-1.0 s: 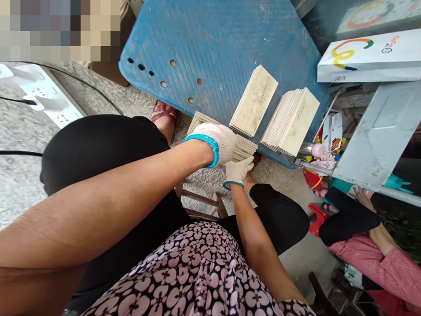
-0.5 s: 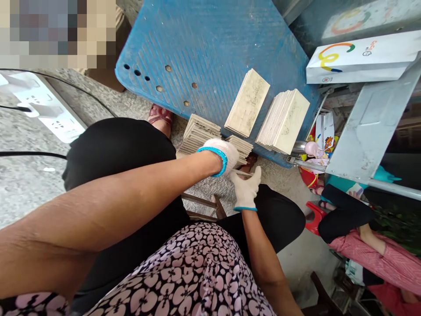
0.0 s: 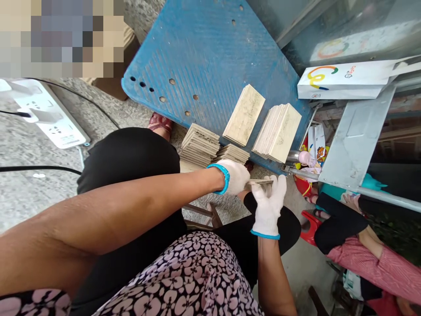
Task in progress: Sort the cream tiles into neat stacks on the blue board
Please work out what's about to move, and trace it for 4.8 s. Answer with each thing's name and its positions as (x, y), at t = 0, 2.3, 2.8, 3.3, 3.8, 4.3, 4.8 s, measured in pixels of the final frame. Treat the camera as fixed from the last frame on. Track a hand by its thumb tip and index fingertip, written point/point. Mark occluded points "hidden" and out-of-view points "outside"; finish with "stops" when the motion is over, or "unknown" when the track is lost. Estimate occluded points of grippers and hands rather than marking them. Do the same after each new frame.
cream rectangular tile: (259, 181) (243, 111) (245, 115) stops
cream rectangular tile: hidden hidden hidden hidden (232, 163) (243, 185) (262, 185)
right hand: (255, 185)/(282, 177) (236, 115)/(255, 114) unknown

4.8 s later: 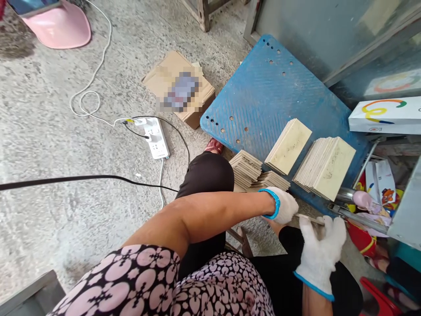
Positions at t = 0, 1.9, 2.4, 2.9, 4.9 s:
cream rectangular tile: (308, 219) (292, 143) stops
left hand: (286, 218)/(282, 216) (265, 201)/(267, 200) unknown
right hand: (303, 219)/(338, 219) (286, 143)/(299, 150) (279, 144)/(296, 148) (284, 176)/(303, 180) (294, 212)/(324, 211)

